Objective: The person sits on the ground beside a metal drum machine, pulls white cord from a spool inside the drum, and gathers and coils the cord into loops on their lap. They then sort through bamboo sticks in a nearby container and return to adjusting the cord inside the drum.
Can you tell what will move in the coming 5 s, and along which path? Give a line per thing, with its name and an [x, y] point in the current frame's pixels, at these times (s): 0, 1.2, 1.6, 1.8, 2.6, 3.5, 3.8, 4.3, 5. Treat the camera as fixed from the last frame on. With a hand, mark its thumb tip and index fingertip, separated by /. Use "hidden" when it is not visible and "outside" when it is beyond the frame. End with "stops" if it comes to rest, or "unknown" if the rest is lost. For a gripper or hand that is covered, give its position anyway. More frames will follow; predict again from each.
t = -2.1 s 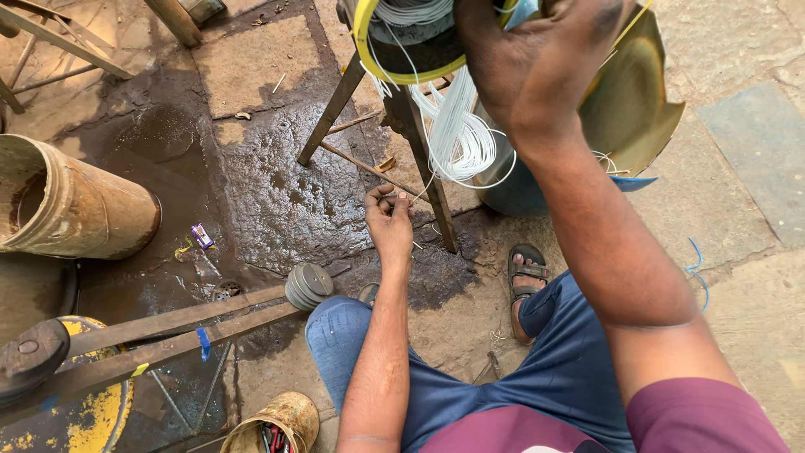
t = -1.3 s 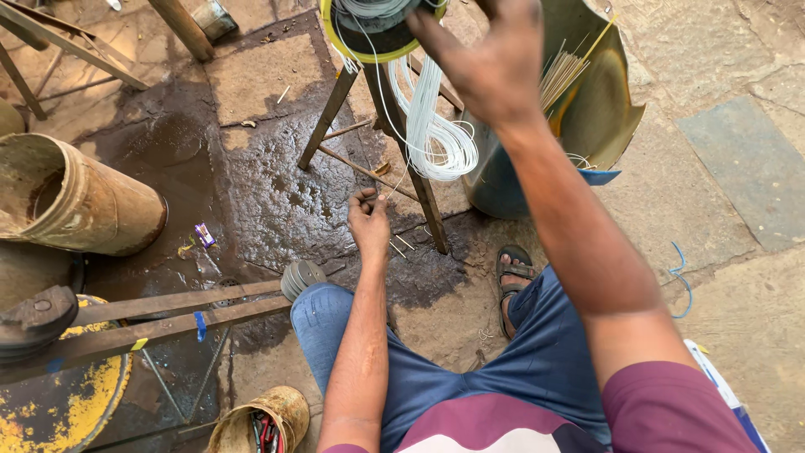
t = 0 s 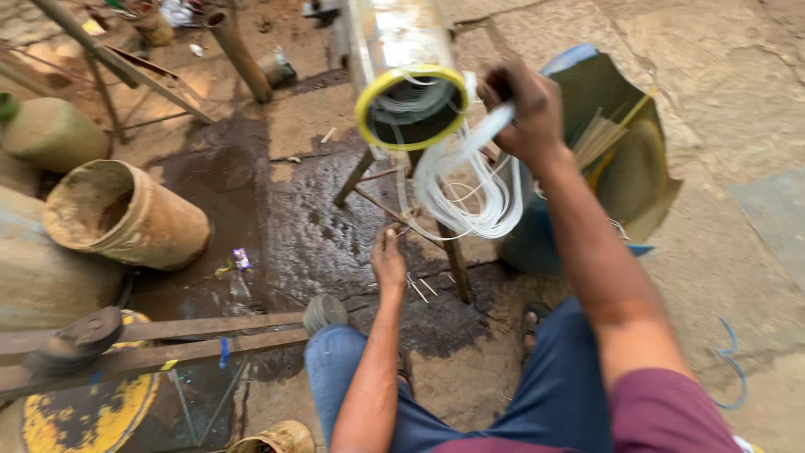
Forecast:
coil of white cord: [468, 179] [589, 387] [582, 384] [590, 386] [609, 393] [608, 383] [611, 386] [624, 404] [590, 388]
left hand: [389, 226]/[397, 221] [455, 334]/[473, 367] [450, 331]/[444, 347] [441, 324]/[447, 347] [458, 338]/[465, 380] [465, 328]/[470, 366] [475, 335]/[482, 370] [488, 336]/[494, 368] [454, 318]/[472, 333]
right hand: [476, 85]/[492, 82] [600, 410]/[597, 395] [479, 407]/[473, 423] [490, 404]/[478, 412] [485, 411]/[488, 413] [492, 406]/[493, 393] [498, 401]/[493, 390] [489, 386]/[492, 394] [467, 379]/[464, 373]

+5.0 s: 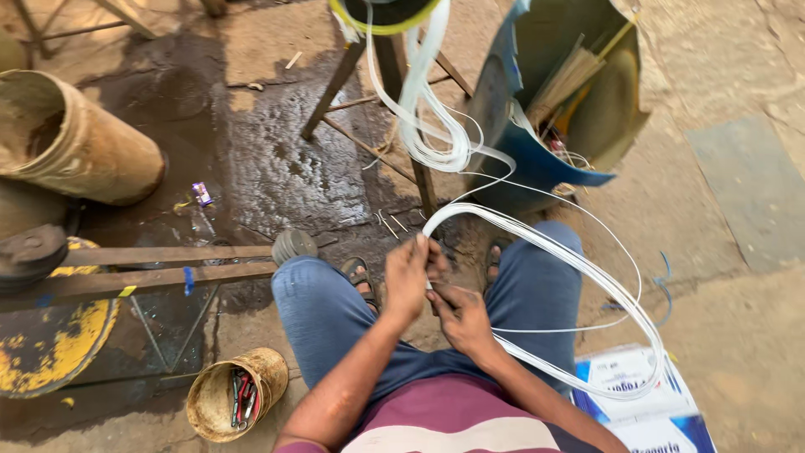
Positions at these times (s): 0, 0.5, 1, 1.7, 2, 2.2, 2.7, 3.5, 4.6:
coil of white cord: [543, 299] [533, 310] [544, 307] [519, 307] [523, 339] [507, 322] [442, 298] [455, 278] [459, 265]
left hand: [423, 238]/[439, 253] [409, 233]/[425, 242] [420, 240]/[436, 249] [417, 277]/[444, 281] [423, 352]/[458, 356] [412, 335]/[431, 357] [320, 349]/[361, 350] [317, 253]/[346, 279] [359, 273]/[378, 244]
right hand: [433, 294]/[431, 290] [423, 296]/[422, 290] [427, 295]/[425, 289] [461, 308]/[455, 293] [456, 312]/[445, 283] [446, 335]/[471, 279] [473, 316]/[481, 261] [582, 346]/[581, 311] [583, 334]/[583, 316]

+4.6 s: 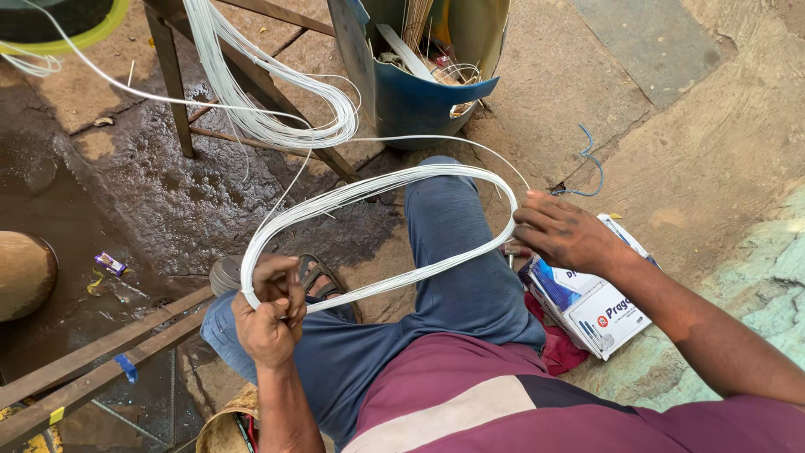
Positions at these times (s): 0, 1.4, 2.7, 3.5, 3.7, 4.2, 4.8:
coil of white cord: [380, 239] [371, 289] [454, 247] [422, 216] [401, 229] [385, 239] [378, 232]
left hand: [278, 298]/[285, 259] [236, 360]/[276, 360] [354, 315]/[370, 292] [287, 268]/[317, 213] [283, 238]/[334, 226] [236, 259]/[283, 260] [221, 253]/[257, 250]
right hand: [523, 247]/[517, 231] [506, 246]/[494, 217] [442, 314]/[426, 293] [431, 277]/[372, 261] [376, 296]/[319, 271] [315, 290]/[298, 226] [317, 269]/[305, 220]

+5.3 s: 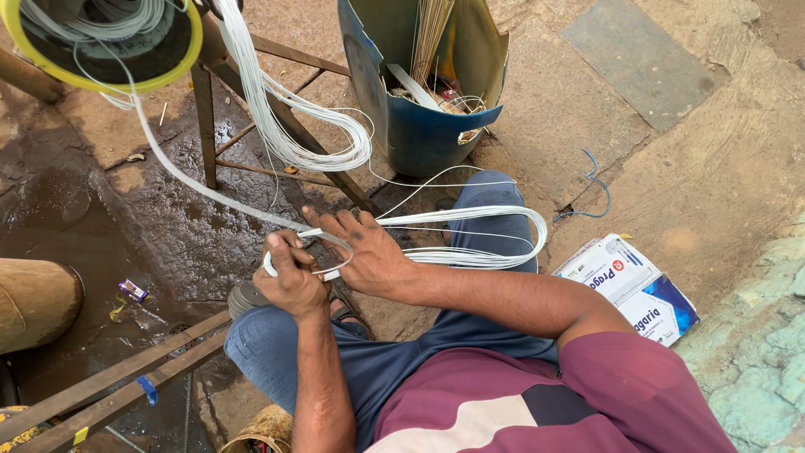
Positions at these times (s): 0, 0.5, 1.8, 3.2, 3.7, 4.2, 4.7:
coil of white cord: [405, 245] [351, 255] [366, 253] [357, 260] [393, 253] [345, 292] [317, 316]
left hand: [266, 239]/[297, 243] [198, 252]/[226, 265] [221, 231]/[250, 251] [204, 246]/[242, 252] [251, 278]/[289, 276] [169, 367]/[215, 368] [131, 380]/[183, 367]
right hand: [332, 256]/[319, 224] [429, 252]/[418, 222] [505, 256]/[497, 235] [464, 284]/[441, 260] [387, 303]/[368, 268] [468, 254]/[453, 238] [458, 256]/[447, 244]

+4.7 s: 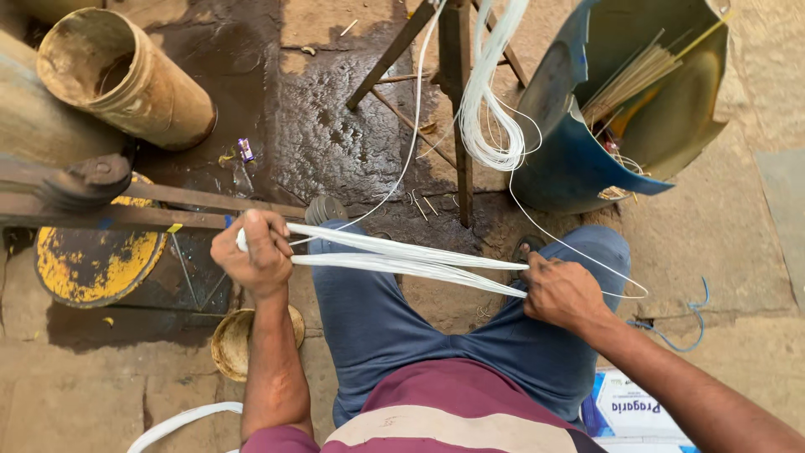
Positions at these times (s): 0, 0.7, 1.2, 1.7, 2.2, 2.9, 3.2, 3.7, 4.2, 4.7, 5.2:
coil of white cord: [392, 260] [451, 296] [474, 271] [468, 262] [474, 277] [487, 287] [493, 327] [564, 221] [460, 198] [480, 180] [456, 218]
left hand: [249, 211]/[282, 228] [474, 319]/[455, 293] [473, 312]/[462, 294] [463, 286]/[459, 279] [469, 304]/[463, 297] [460, 311]/[469, 297] [473, 352]/[476, 335] [504, 156]/[497, 112] [549, 50]/[575, 11] [460, 119]/[441, 40] [431, 39]/outside
right hand: [533, 294]/[530, 277] [516, 309]/[507, 256] [488, 284]/[483, 269] [481, 267]/[483, 254] [490, 289]/[490, 279] [509, 305]/[511, 298] [576, 332]/[566, 314] [596, 221]/[642, 165] [517, 197]/[516, 191] [521, 59]/[531, 26] [527, 16]/outside

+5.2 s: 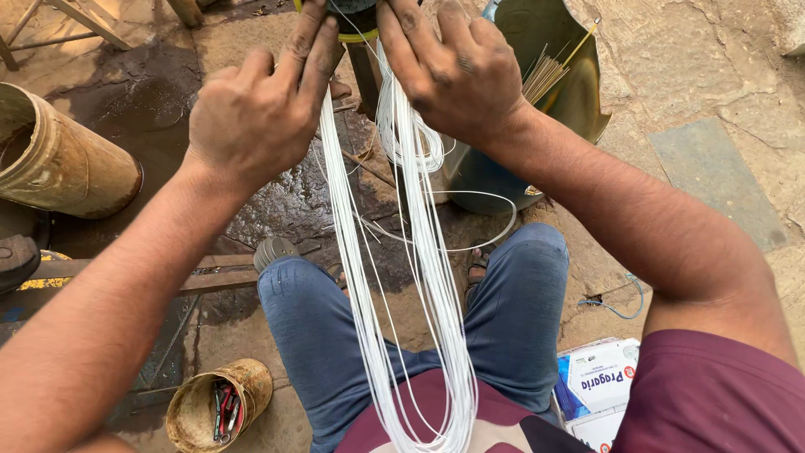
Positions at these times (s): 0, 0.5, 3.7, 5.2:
coil of white cord: [392, 233] [422, 252] [394, 182] [397, 155]
left hand: [334, 72]/[326, 19] [331, 28]/[321, 18] [306, 30]/[287, 35] [339, 54]/[335, 45]
right hand: [416, 43]/[403, 2] [407, 27]/[402, 13] [376, 21]/[388, 26] [401, 54]/[426, 49]

